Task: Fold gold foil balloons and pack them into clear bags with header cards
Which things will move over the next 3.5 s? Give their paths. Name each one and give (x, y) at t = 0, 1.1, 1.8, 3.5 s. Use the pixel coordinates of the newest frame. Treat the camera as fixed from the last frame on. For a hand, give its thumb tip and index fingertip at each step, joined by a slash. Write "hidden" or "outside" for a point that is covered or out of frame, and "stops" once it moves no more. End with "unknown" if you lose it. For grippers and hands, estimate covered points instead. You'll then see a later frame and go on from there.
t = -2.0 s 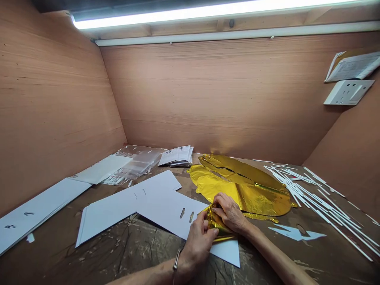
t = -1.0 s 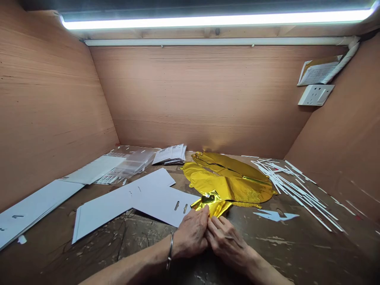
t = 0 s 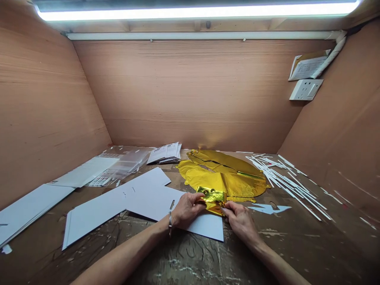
gold foil balloon: (213, 199) (212, 203) (202, 216) hidden
white printed header card: (172, 209) (172, 209) (172, 211) (189, 218)
left hand: (204, 209)/(206, 202) (201, 203)/(202, 205) (139, 201)/(137, 204) (192, 208)/(190, 202)
right hand: (223, 208)/(223, 214) (219, 205)/(216, 203) (209, 206)/(214, 211) (212, 205)/(211, 210)

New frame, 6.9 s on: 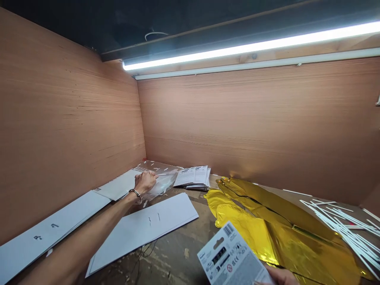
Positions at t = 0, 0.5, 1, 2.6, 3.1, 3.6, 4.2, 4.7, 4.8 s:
white printed header card: hidden (258, 237) (267, 224) outside outside outside outside (247, 271) (251, 275)
clear plastic bag: (159, 180) hidden hidden (227, 251) (255, 224) outside outside (248, 281) outside
left hand: (159, 176)/(156, 181) outside (231, 241)/(238, 251) (225, 259)/(230, 279) outside outside outside (237, 265)/(222, 246) (243, 278)/(227, 245)

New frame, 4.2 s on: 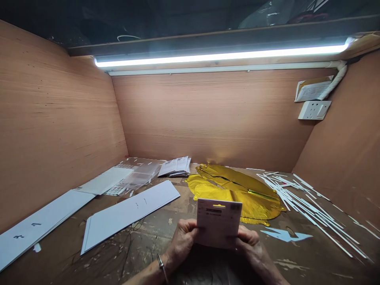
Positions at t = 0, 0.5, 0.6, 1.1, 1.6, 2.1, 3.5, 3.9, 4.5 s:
white printed header card: (218, 224) (213, 219) (215, 221) (213, 216) (214, 215) (221, 210) (215, 228) (216, 230) (212, 232)
clear plastic bag: (218, 226) (213, 225) (216, 228) (215, 223) (216, 222) (222, 213) (216, 238) (218, 238) (212, 234)
white plastic straw: hidden hidden hidden (331, 252) (277, 261) (252, 227) hidden hidden hidden
left hand: (205, 226)/(210, 231) (204, 216)/(196, 210) (208, 223)/(199, 208) (216, 238)/(213, 225) (211, 234)/(214, 230) (220, 223)/(218, 227) (230, 242)/(224, 219) (226, 268)/(227, 240) (209, 255)/(215, 270)
right hand: (231, 235)/(225, 237) (231, 216)/(233, 214) (250, 210)/(253, 205) (360, 275)/(363, 284) outside (267, 237)/(263, 246) outside (328, 275)/(306, 250) (234, 246)/(238, 259)

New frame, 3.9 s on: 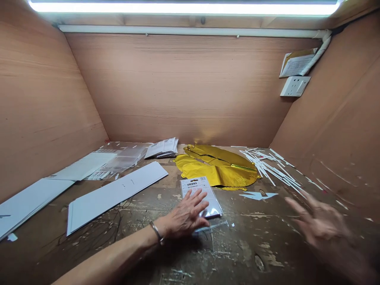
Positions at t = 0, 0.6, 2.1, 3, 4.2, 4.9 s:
white printed header card: (201, 198) (198, 200) (162, 146) stops
clear plastic bag: (202, 203) (198, 202) (162, 146) stops
gold foil balloon: (217, 155) (217, 155) (217, 155) (224, 153) (231, 142) (206, 114)
left hand: (209, 225)/(210, 205) (195, 218)/(200, 228) (155, 147)/(156, 149) (221, 159)/(222, 156) (225, 129)/(224, 136) (197, 123)/(194, 115)
right hand: (284, 217)/(272, 203) (216, 208)/(219, 217) (179, 148)/(181, 147) (239, 159)/(238, 163) (238, 118)/(238, 114) (202, 52)/(217, 57)

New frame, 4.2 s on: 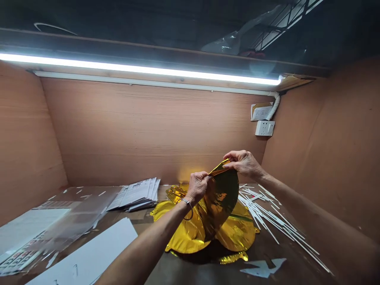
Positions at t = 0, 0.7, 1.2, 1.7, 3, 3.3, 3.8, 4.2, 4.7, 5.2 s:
gold foil balloon: (220, 194) (187, 172) (192, 192) outside outside outside outside outside outside outside
left hand: (211, 175)/(212, 184) (176, 181)/(173, 168) (136, 216)/(144, 217) (106, 252)/(114, 247) outside outside outside outside outside outside
right hand: (224, 164)/(223, 159) (178, 109)/(194, 114) (221, 166)/(227, 164) outside outside/(176, 281) outside/(173, 269) (179, 280)/(177, 258) outside outside outside

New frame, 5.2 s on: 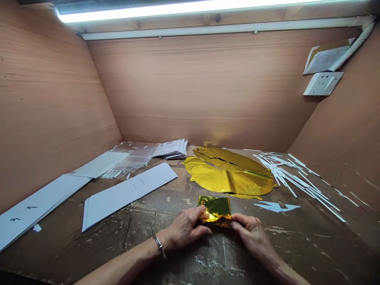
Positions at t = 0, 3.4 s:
gold foil balloon: (215, 211) (199, 221)
right hand: (229, 220)/(228, 229) (206, 213)/(214, 217)

